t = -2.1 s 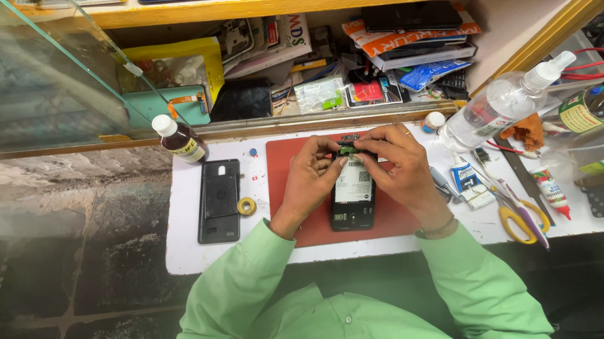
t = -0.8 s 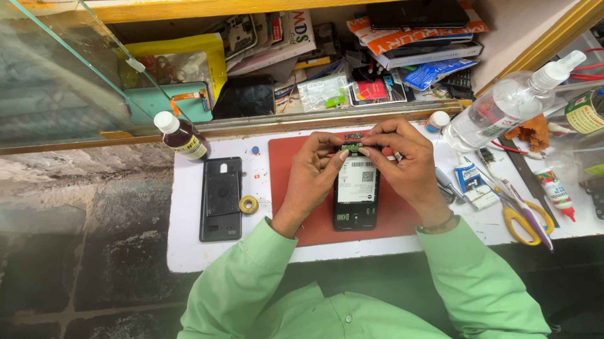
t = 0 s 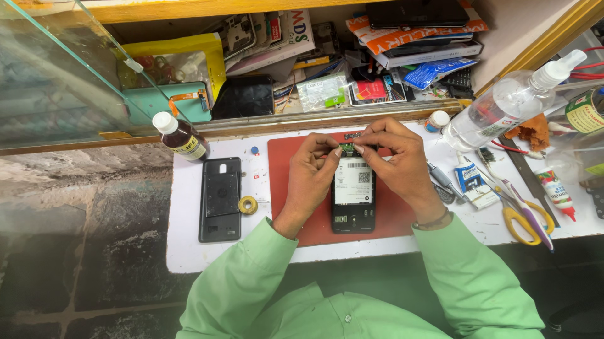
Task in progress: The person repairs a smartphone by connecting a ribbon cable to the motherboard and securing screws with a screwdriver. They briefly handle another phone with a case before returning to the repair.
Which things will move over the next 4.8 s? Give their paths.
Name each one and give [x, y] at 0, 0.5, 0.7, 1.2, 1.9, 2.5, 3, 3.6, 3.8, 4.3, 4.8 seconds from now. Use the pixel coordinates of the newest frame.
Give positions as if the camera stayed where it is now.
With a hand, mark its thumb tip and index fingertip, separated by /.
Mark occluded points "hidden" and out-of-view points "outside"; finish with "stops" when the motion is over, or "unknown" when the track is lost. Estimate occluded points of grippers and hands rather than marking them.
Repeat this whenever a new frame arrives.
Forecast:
opened black smartphone with white battery label: [353, 187] [353, 190] [355, 186] [359, 179] [363, 182] [360, 173] [361, 166] [360, 169] [359, 171] stops
left hand: [339, 151]/[337, 145] [339, 155]/[334, 143] [344, 156]/[336, 140] [351, 165]/[352, 146] [355, 175]/[355, 163] [348, 164]/[341, 138] [350, 145]/[344, 131] [341, 155]/[342, 146] [345, 155]/[340, 145] [344, 164]/[352, 155] [338, 163]/[348, 155]
right hand: [359, 149]/[354, 140] [362, 152]/[361, 136] [366, 158]/[367, 142] [370, 169]/[379, 155] [371, 180]/[377, 164] [371, 160]/[371, 147] [373, 140]/[374, 130] [371, 155]/[379, 147] [370, 159]/[380, 153] [374, 165]/[382, 154] [375, 172]/[379, 160]

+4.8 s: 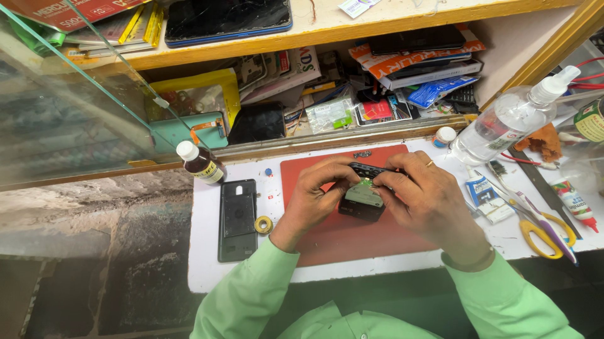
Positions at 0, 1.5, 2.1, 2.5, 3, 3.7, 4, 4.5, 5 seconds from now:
opened black smartphone with white battery label: [364, 194] [365, 188] [364, 184] [362, 179] [360, 178] [360, 180] [361, 180] [362, 181] [360, 186]
left hand: [346, 184]/[355, 176] [362, 172]/[357, 165] [359, 156]/[354, 154] [351, 141]/[350, 139] [351, 142]/[350, 141] [353, 143]/[351, 140] [354, 143]/[351, 136] [344, 137]/[350, 135] [347, 151]/[347, 144]
right hand: [381, 192]/[383, 180] [373, 175]/[382, 168] [377, 164]/[377, 147] [372, 152]/[371, 139] [369, 153]/[394, 110] [372, 147]/[382, 116] [369, 143]/[370, 136] [370, 144]/[371, 139] [368, 152]/[368, 142]

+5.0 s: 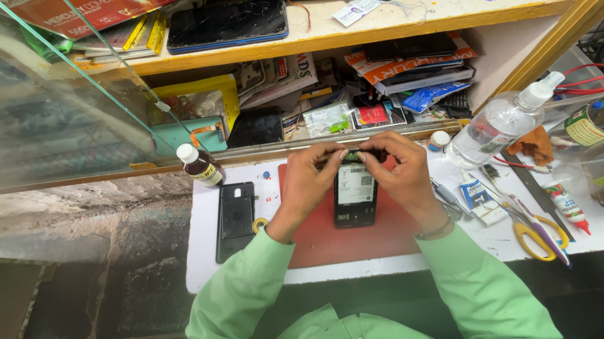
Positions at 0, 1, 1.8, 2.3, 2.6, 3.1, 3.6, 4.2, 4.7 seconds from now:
left hand: [344, 154]/[343, 148] [353, 189]/[353, 175] [345, 173]/[347, 149] [339, 151]/[341, 149] [340, 150]/[340, 148] [337, 150]/[341, 148] [348, 165]/[342, 142] [341, 156]/[340, 151] [341, 160]/[338, 151]
right hand: [363, 156]/[364, 146] [370, 190]/[392, 177] [358, 158]/[357, 145] [353, 152]/[351, 144] [356, 151]/[350, 143] [353, 151]/[352, 144] [360, 149]/[355, 142] [349, 163]/[347, 147] [349, 158]/[346, 148]

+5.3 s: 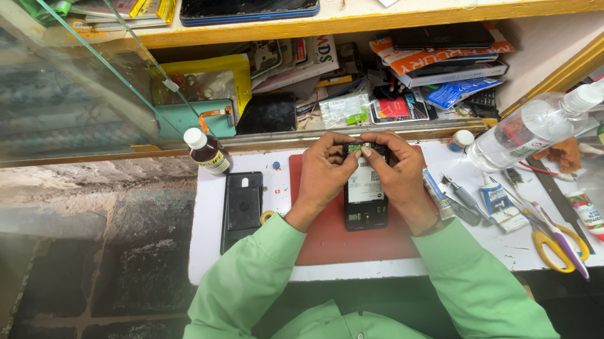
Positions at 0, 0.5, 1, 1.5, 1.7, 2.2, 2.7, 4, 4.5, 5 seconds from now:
left hand: [358, 153]/[355, 144] [356, 155]/[355, 143] [353, 155]/[352, 144] [350, 151]/[356, 142] [345, 149]/[359, 137] [350, 148]/[354, 136] [354, 152]/[357, 135] [353, 152]/[350, 147] [353, 153]/[352, 148] [349, 150]/[345, 143]
right hand: [366, 150]/[364, 139] [361, 149]/[361, 139] [360, 150]/[359, 140] [383, 144]/[371, 135] [372, 148]/[368, 137] [367, 148]/[365, 139] [380, 146]/[376, 138] [364, 146]/[367, 141] stops

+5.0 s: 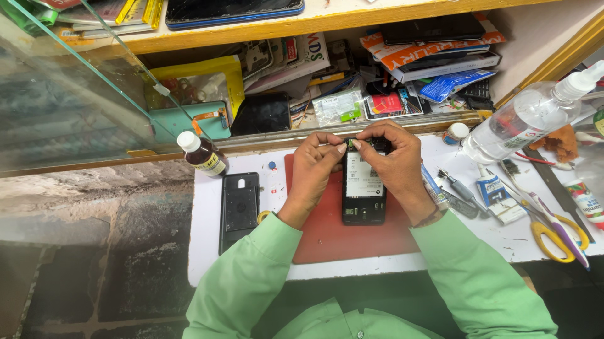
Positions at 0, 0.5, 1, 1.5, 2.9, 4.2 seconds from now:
left hand: [341, 147]/[337, 141] [344, 147]/[346, 138] [344, 147]/[347, 138] [345, 148]/[346, 138] [349, 151]/[351, 141] [347, 149]/[352, 139]

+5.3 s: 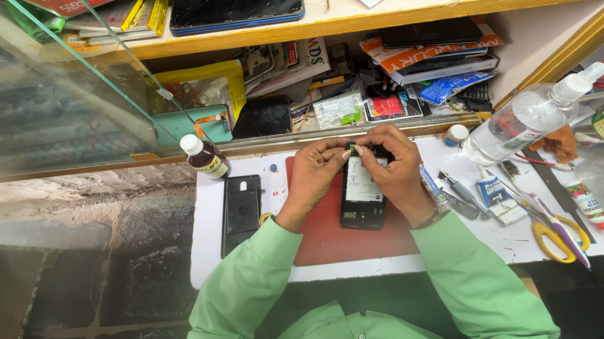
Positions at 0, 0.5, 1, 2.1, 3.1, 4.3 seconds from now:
right hand: [358, 150]/[360, 142] [358, 149]/[363, 143] [357, 150]/[358, 139] [355, 150]/[358, 141] [357, 150]/[357, 143] [367, 162]/[367, 146]

